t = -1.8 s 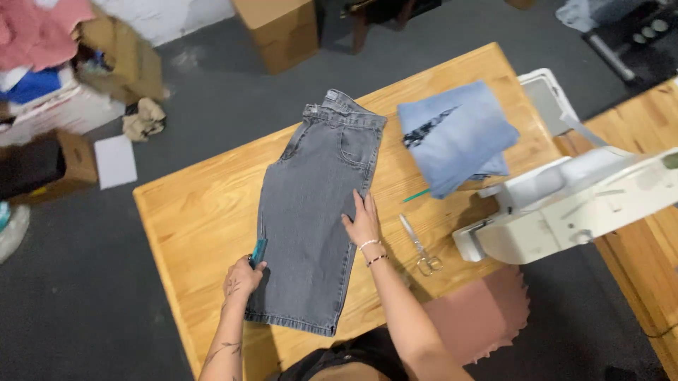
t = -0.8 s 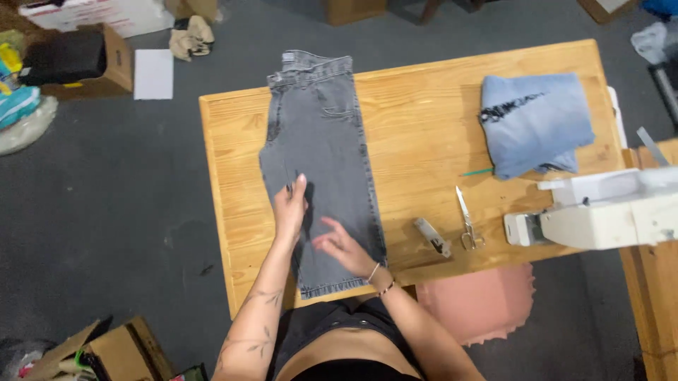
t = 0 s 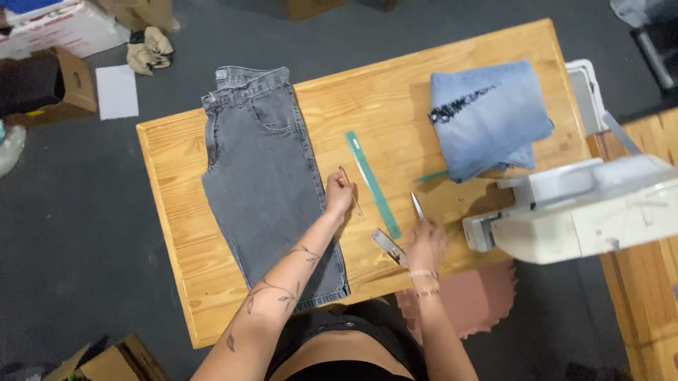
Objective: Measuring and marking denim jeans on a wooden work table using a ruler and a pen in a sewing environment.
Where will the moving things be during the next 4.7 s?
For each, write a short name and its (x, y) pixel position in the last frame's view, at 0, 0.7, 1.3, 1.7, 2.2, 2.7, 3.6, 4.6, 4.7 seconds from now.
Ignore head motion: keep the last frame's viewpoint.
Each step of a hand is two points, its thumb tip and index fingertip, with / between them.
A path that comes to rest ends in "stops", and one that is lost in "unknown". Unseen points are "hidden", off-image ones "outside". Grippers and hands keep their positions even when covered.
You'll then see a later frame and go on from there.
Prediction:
metal scissors: (420, 212) (431, 226) (340, 147) (330, 133) (336, 134) (394, 182) (407, 186) stops
translucent plastic pin case: (390, 248) (390, 248) (390, 248) (390, 248) (390, 248) (390, 248) (381, 235) (355, 250) (355, 253)
left hand: (352, 185)/(342, 175) (293, 122)/(292, 111) (296, 125)/(297, 127) (296, 123)/(295, 126) (292, 117)/(292, 120) (352, 160)/(354, 157) (320, 234)/(322, 231) (354, 259)/(356, 244) (353, 260)/(354, 246)
right hand: (413, 232)/(421, 222) (433, 249)/(448, 245) (356, 164)/(370, 158) (348, 149)/(360, 145) (351, 146)/(361, 146) (400, 201)/(409, 199) (373, 218)/(379, 212) (349, 260)/(356, 241) (345, 264)/(352, 245)

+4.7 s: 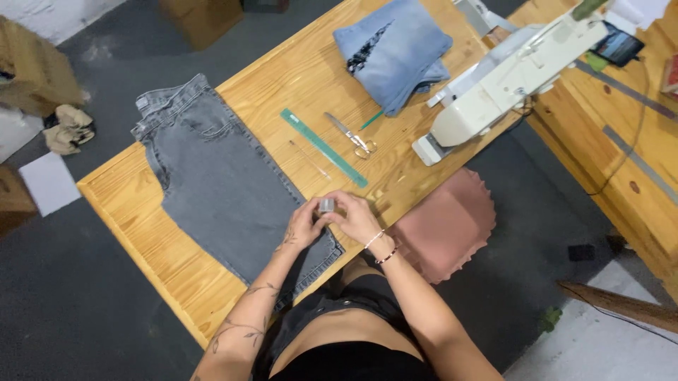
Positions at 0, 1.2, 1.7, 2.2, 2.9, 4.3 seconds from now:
translucent plastic pin case: (327, 204) (327, 196) (326, 198) (326, 183) (323, 179) (306, 155)
left hand: (332, 218)/(328, 205) (315, 206)/(319, 191) (311, 209)/(315, 192) (315, 196)/(316, 179) (314, 192)/(313, 176) (298, 169)/(297, 154)
right hand: (323, 218)/(322, 199) (342, 197)/(340, 188) (347, 192)/(343, 184) (344, 179)/(339, 168) (337, 174)/(333, 165) (321, 144)/(316, 141)

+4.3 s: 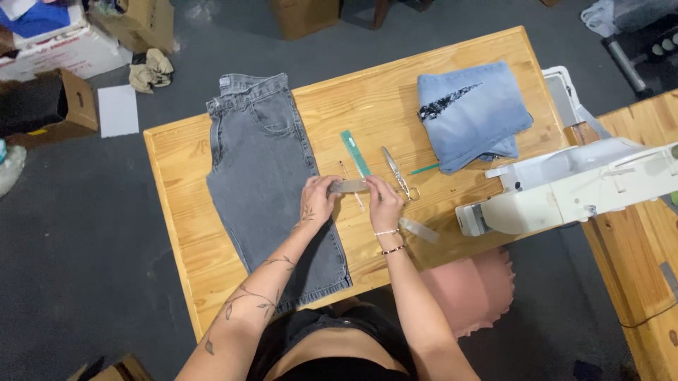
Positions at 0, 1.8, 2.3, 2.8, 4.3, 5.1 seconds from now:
grey denim shorts: (270, 190) (270, 190) (270, 190) (270, 190) (265, 218) (273, 217)
translucent plastic pin case: (350, 186) (371, 149) stops
right hand: (368, 181)/(364, 177) (387, 191)/(387, 187) (399, 190)/(402, 185) (389, 194)/(391, 191) (309, 273)/(304, 270) (277, 288)/(273, 289)

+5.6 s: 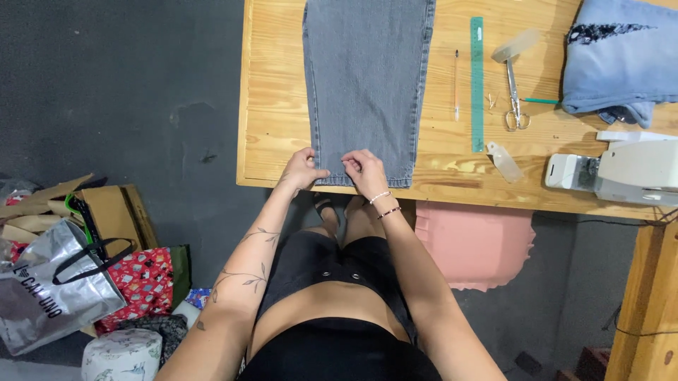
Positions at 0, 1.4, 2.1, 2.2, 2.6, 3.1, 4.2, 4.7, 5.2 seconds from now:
grey denim shorts: (366, 83) (365, 85) (366, 86) (366, 86) (369, 87) (383, 74) stops
left hand: (330, 175)/(322, 161) (328, 161)/(324, 151) (332, 163)/(328, 152) (333, 163)/(328, 151) (329, 176)/(315, 148) (370, 215)/(374, 180) (381, 205)/(387, 180) (381, 207)/(388, 179) (388, 202)/(384, 181)
right hand: (345, 165)/(342, 162) (341, 163)/(341, 160) (340, 166)/(359, 159) (339, 167)/(358, 158) (364, 188)/(362, 176) (385, 201)/(374, 194) (482, 124)/(480, 123) (387, 171)/(388, 168) (394, 171)/(394, 168)

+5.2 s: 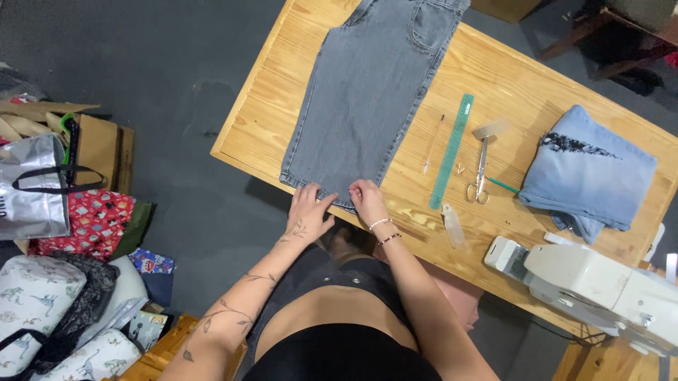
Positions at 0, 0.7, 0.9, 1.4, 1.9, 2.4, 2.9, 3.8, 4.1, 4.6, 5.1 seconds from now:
left hand: (332, 216)/(335, 196) (298, 166)/(288, 162) (300, 164)/(290, 165) (343, 185)/(332, 199) (342, 193)/(338, 200) (340, 186)/(333, 199) (329, 182)/(326, 192) (293, 177)/(290, 182) (287, 176)/(290, 192) (300, 152)/(290, 138) (317, 113)/(312, 104)
right hand: (351, 192)/(351, 190) (353, 194)/(352, 192) (353, 194)/(352, 192) (354, 194)/(354, 192) (352, 192)/(352, 190) (352, 190)/(352, 189) (344, 196)/(359, 183) (381, 205)/(377, 201) (376, 207)/(373, 203) (379, 181)/(390, 177) (391, 144)/(399, 149)

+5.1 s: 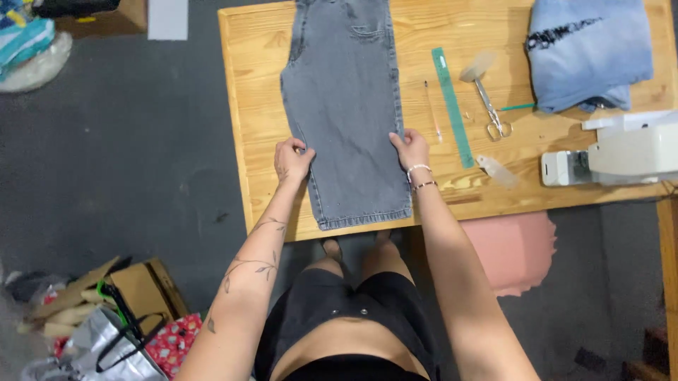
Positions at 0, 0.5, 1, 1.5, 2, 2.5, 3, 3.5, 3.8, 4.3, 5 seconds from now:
green ruler: (452, 107) (452, 107) (452, 107) (452, 107) (452, 107) (444, 100) (468, 113) (441, 157) (431, 155) (417, 152) (364, 221)
left hand: (312, 152)/(303, 147) (304, 125)/(290, 121) (358, 158)/(354, 124) (353, 193)/(361, 143) (371, 197)/(373, 153) (379, 208)/(382, 175) (389, 202)/(390, 181) (368, 198)/(371, 187) (348, 180)/(364, 169) (348, 226)/(379, 190) (352, 218)/(376, 191)
right hand: (391, 134)/(400, 133) (397, 109)/(401, 105) (353, 143)/(353, 118) (361, 153)/(373, 125) (446, 149)/(458, 139) (451, 147)/(461, 140) (420, 173)/(422, 173) (431, 169)/(452, 154) (432, 171)/(432, 167) (425, 182)/(426, 178) (369, 230)/(364, 230)

